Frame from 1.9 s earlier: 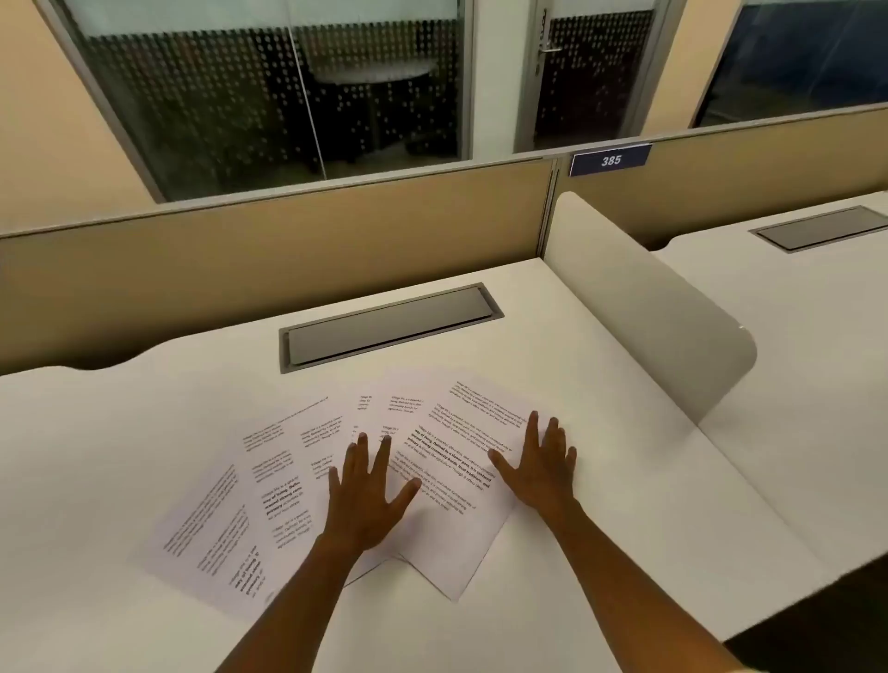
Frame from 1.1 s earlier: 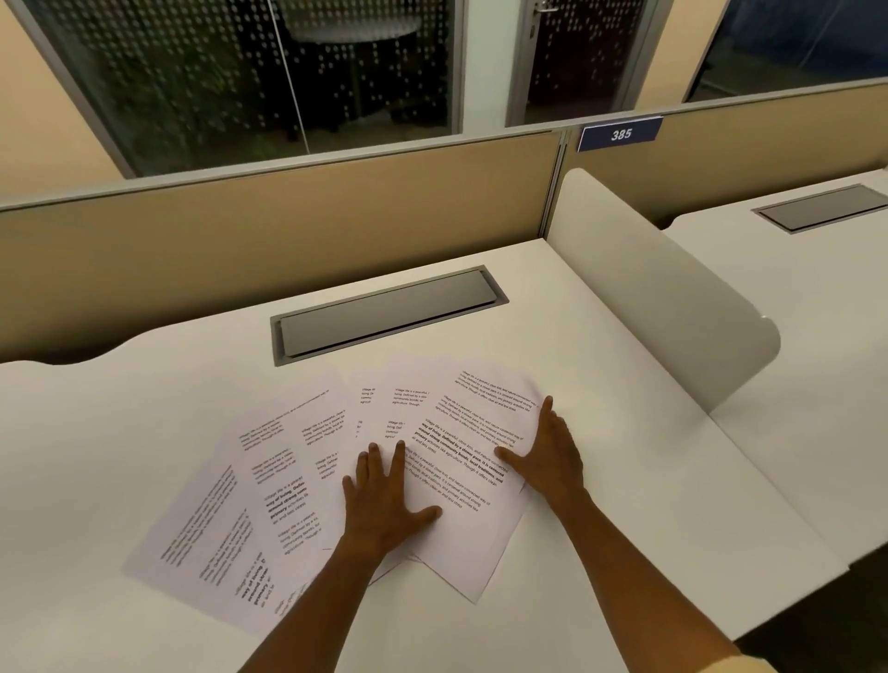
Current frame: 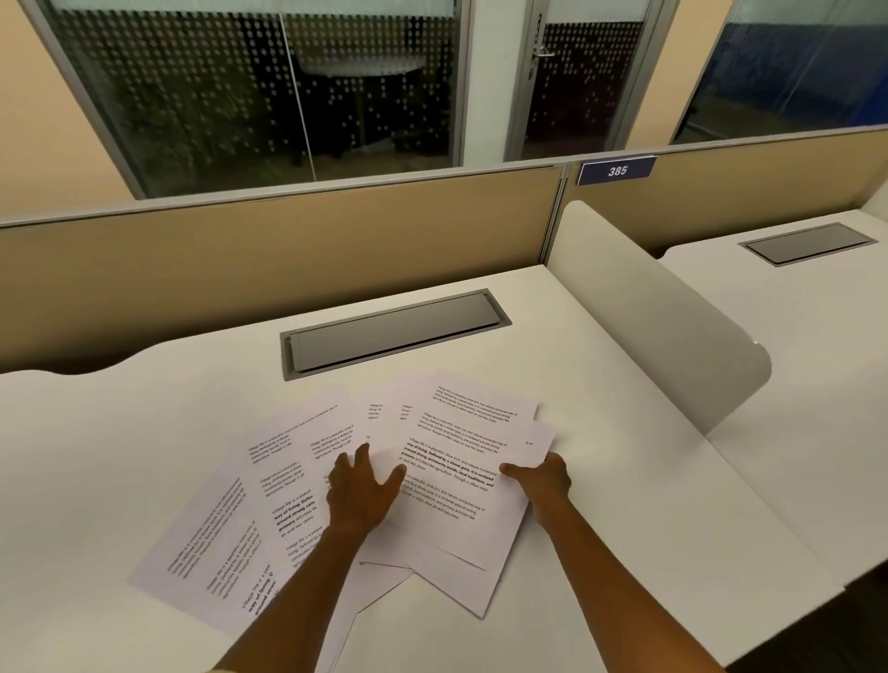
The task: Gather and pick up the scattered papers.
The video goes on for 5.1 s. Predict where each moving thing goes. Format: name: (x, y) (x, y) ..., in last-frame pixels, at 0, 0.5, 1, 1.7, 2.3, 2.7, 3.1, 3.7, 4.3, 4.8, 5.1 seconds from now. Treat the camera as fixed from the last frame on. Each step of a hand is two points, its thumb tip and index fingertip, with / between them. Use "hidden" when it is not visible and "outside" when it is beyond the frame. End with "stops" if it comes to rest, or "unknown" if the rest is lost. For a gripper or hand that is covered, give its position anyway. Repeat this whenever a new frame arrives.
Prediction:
printed white paper sheets: (434, 483) (427, 480) (426, 478) (426, 473) (425, 475) (416, 474) (414, 475) (415, 472) (419, 473) (410, 479) (402, 482)
left hand: (404, 465)/(364, 444) (406, 460)/(364, 437) (403, 454)/(359, 433) (406, 449)/(362, 432) (398, 453)/(359, 443) (388, 452)/(354, 450) (388, 444)/(359, 454) (388, 447)/(360, 448) (390, 468)/(374, 460) (370, 460)/(344, 465) (363, 455)/(333, 464)
right hand: (499, 468)/(526, 460) (474, 457)/(525, 437) (472, 456)/(505, 443) (443, 460)/(466, 444) (453, 477)/(475, 452) (437, 464)/(454, 448) (431, 454)/(455, 444) (441, 443)/(457, 436) (453, 447)/(470, 436) (436, 453)/(449, 446) (423, 458)/(439, 449)

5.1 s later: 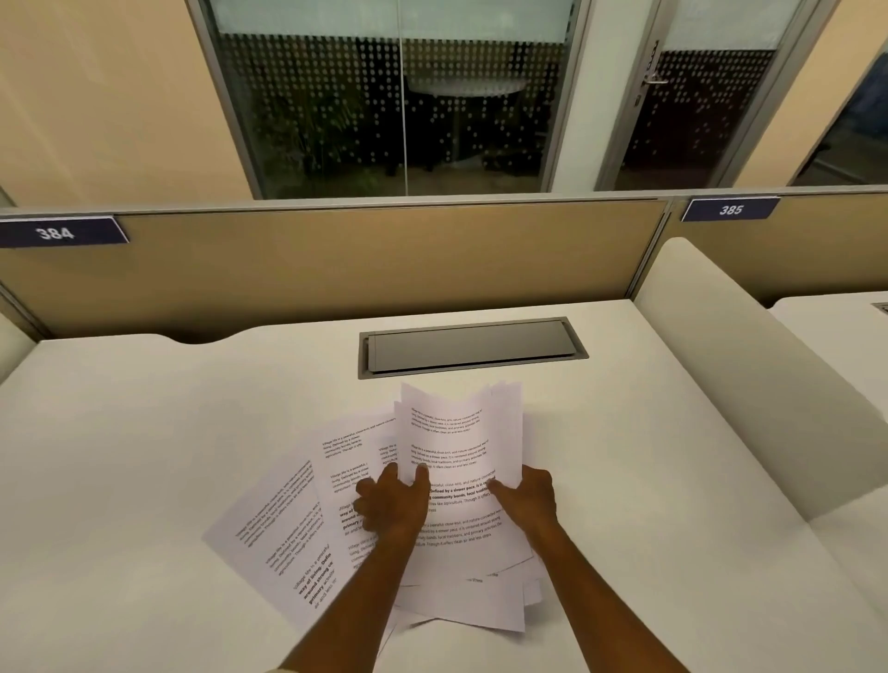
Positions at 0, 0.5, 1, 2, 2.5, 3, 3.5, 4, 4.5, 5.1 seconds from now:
printed white paper sheets: (458, 501) (441, 498) (454, 502) (444, 496) (439, 498) (418, 503) (391, 510) (373, 521) (343, 542) (333, 542)
left hand: (424, 467)/(393, 468) (415, 458)/(400, 470) (421, 474)/(386, 472) (419, 499)/(390, 470) (403, 506)/(388, 491) (374, 513)/(354, 500) (363, 514)/(326, 496) (330, 524)/(306, 521) (291, 550)/(244, 573) (284, 538)/(253, 550)
right hand: (482, 481)/(499, 475) (463, 497)/(480, 476) (495, 492)/(514, 483) (471, 474)/(494, 447) (463, 488)/(480, 475) (445, 491)/(463, 476) (418, 503)/(435, 476) (401, 514)/(419, 478) (365, 538)/(387, 499) (369, 545)/(380, 495)

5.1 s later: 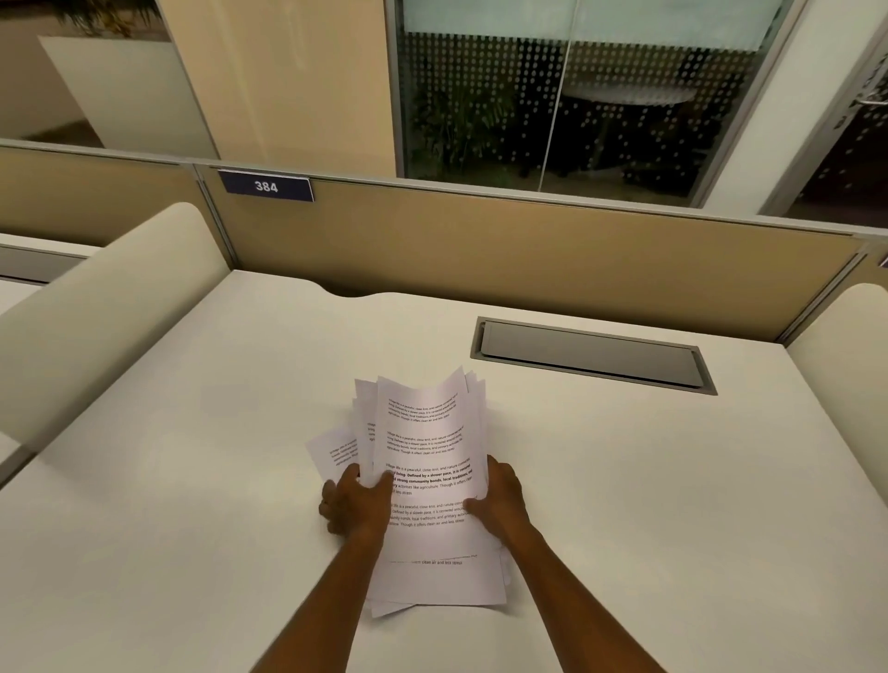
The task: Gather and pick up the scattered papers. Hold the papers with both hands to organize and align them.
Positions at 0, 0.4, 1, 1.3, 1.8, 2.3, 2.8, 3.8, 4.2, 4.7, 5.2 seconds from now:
printed white paper sheets: (429, 490) (420, 491) (431, 491) (453, 476) (500, 425) (520, 390) (515, 395) (513, 419) (516, 426) (518, 439) (514, 446)
left hand: (392, 472)/(364, 474) (387, 465)/(344, 464) (396, 472)/(378, 468) (418, 454)/(407, 445) (457, 409)/(453, 396) (470, 392)/(467, 374) (462, 393)/(458, 372) (452, 358)/(464, 374) (471, 361)/(480, 381) (464, 319)/(458, 374) (450, 333)/(457, 380)
right hand: (459, 503)/(476, 464) (455, 503)/(470, 460) (469, 494)/(489, 464) (486, 492)/(501, 470) (543, 451)/(559, 432) (564, 415)/(587, 394) (564, 419)/(577, 402) (577, 393)/(572, 386) (592, 377)/(574, 381) (623, 350)/(610, 400) (623, 360)/(607, 401)

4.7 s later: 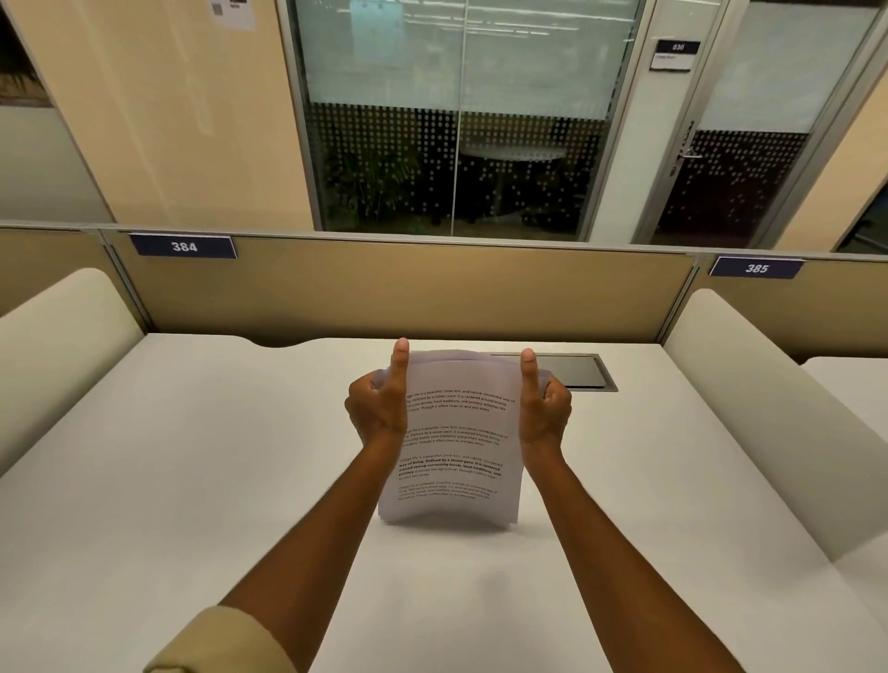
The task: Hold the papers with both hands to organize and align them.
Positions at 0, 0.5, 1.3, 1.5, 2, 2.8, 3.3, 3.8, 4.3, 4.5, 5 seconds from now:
printed white paper sheets: (457, 441) (454, 449) (455, 442) (455, 440) (457, 438) (460, 439) (465, 419) (463, 382) (466, 396) (470, 399) (469, 418)
left hand: (397, 343)/(398, 394) (387, 357)/(398, 399) (431, 383)/(412, 382) (426, 390)/(409, 375) (415, 437)/(416, 426) (420, 444)/(416, 432) (424, 426)/(422, 419) (415, 362)/(423, 366) (434, 366)/(440, 369) (429, 376)/(425, 374) (394, 395)/(399, 391)
right hand: (529, 353)/(527, 397) (530, 362)/(524, 398) (491, 388)/(518, 381) (491, 390)/(522, 379) (485, 443)/(504, 424) (488, 450)/(508, 428) (493, 440)/(513, 419) (540, 382)/(574, 360) (520, 372)/(523, 373) (528, 376)/(528, 375) (535, 408)/(537, 402)

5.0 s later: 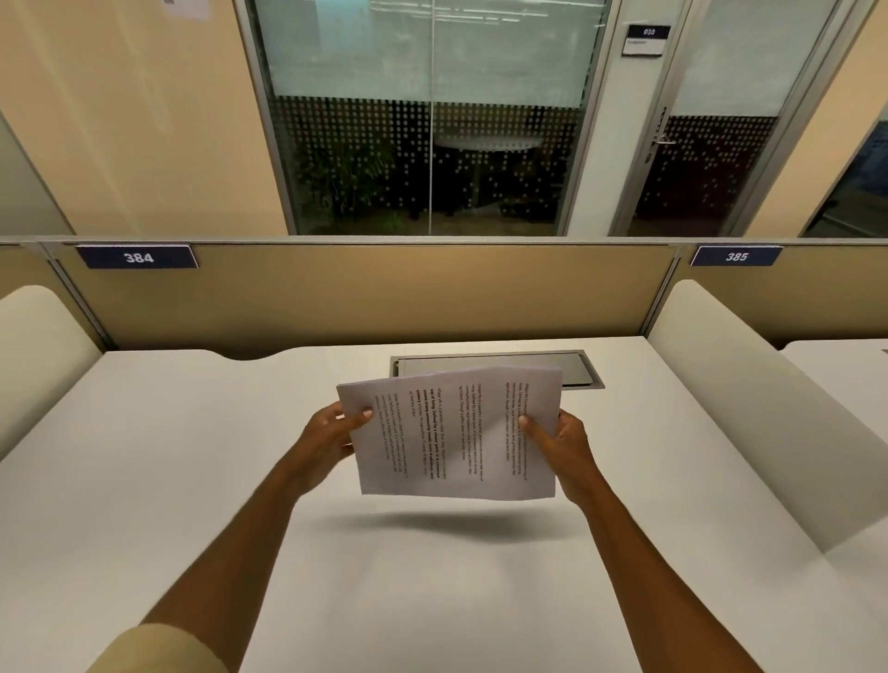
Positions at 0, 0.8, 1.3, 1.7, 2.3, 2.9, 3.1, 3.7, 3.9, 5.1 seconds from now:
printed white paper sheets: (454, 433) (440, 448) (435, 443) (439, 421) (436, 385) (455, 389) (461, 396) (451, 417) (452, 421) (438, 381)
left hand: (372, 415)/(378, 407) (374, 454)/(371, 439) (369, 453)/(366, 438) (372, 428)/(371, 415) (373, 352)/(379, 352) (403, 358)/(381, 359) (393, 380)/(378, 375) (398, 417)/(403, 408) (398, 434)/(404, 427) (384, 364)/(380, 371)
right hand: (522, 418)/(524, 410) (502, 456)/(509, 442) (496, 455)/(503, 438) (499, 436)/(508, 419) (511, 397)/(519, 388) (502, 372)/(501, 368) (509, 382)/(509, 374) (496, 415)/(496, 403) (493, 429)/(498, 414) (521, 390)/(543, 378)

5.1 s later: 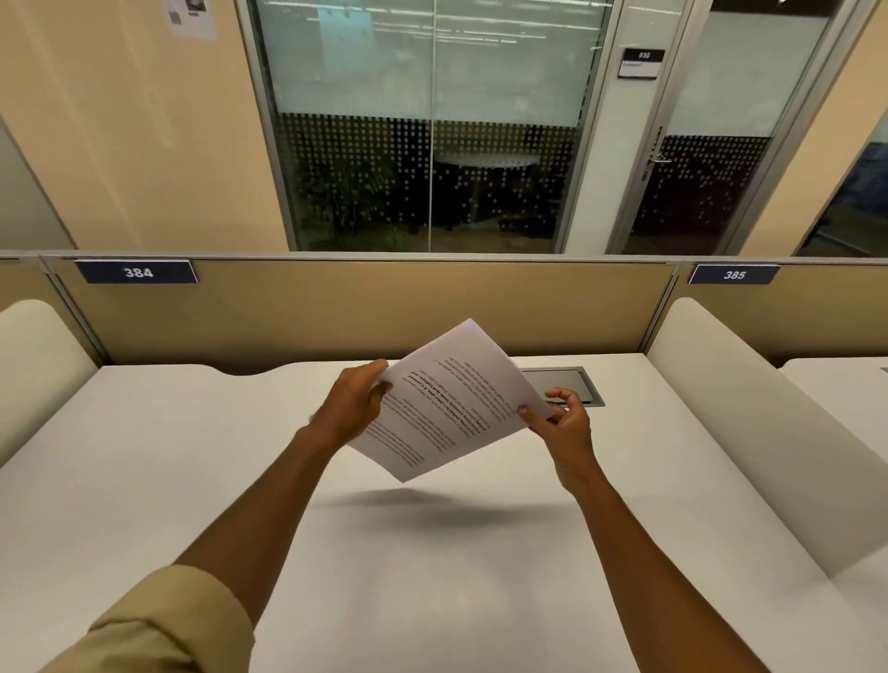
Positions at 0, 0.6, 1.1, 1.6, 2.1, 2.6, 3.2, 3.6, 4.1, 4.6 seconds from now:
printed white paper sheets: (437, 401) (442, 434) (453, 454) (449, 451) (448, 459) (444, 458) (448, 411) (463, 430) (469, 452) (463, 451)
left hand: (382, 383)/(379, 390) (414, 398)/(411, 403) (371, 441)/(369, 431) (372, 438)/(373, 432) (375, 447)/(380, 441) (371, 439)/(372, 437) (408, 351)/(407, 357) (454, 361)/(441, 355) (421, 421)/(422, 410) (423, 405)/(412, 396)
right hand: (522, 411)/(543, 398) (503, 414)/(502, 409) (520, 432)/(520, 424) (517, 437)/(517, 428) (515, 457)/(517, 445) (510, 459)/(512, 449) (506, 431)/(509, 412) (507, 416)/(505, 407) (517, 438)/(516, 426) (509, 440)/(509, 422)

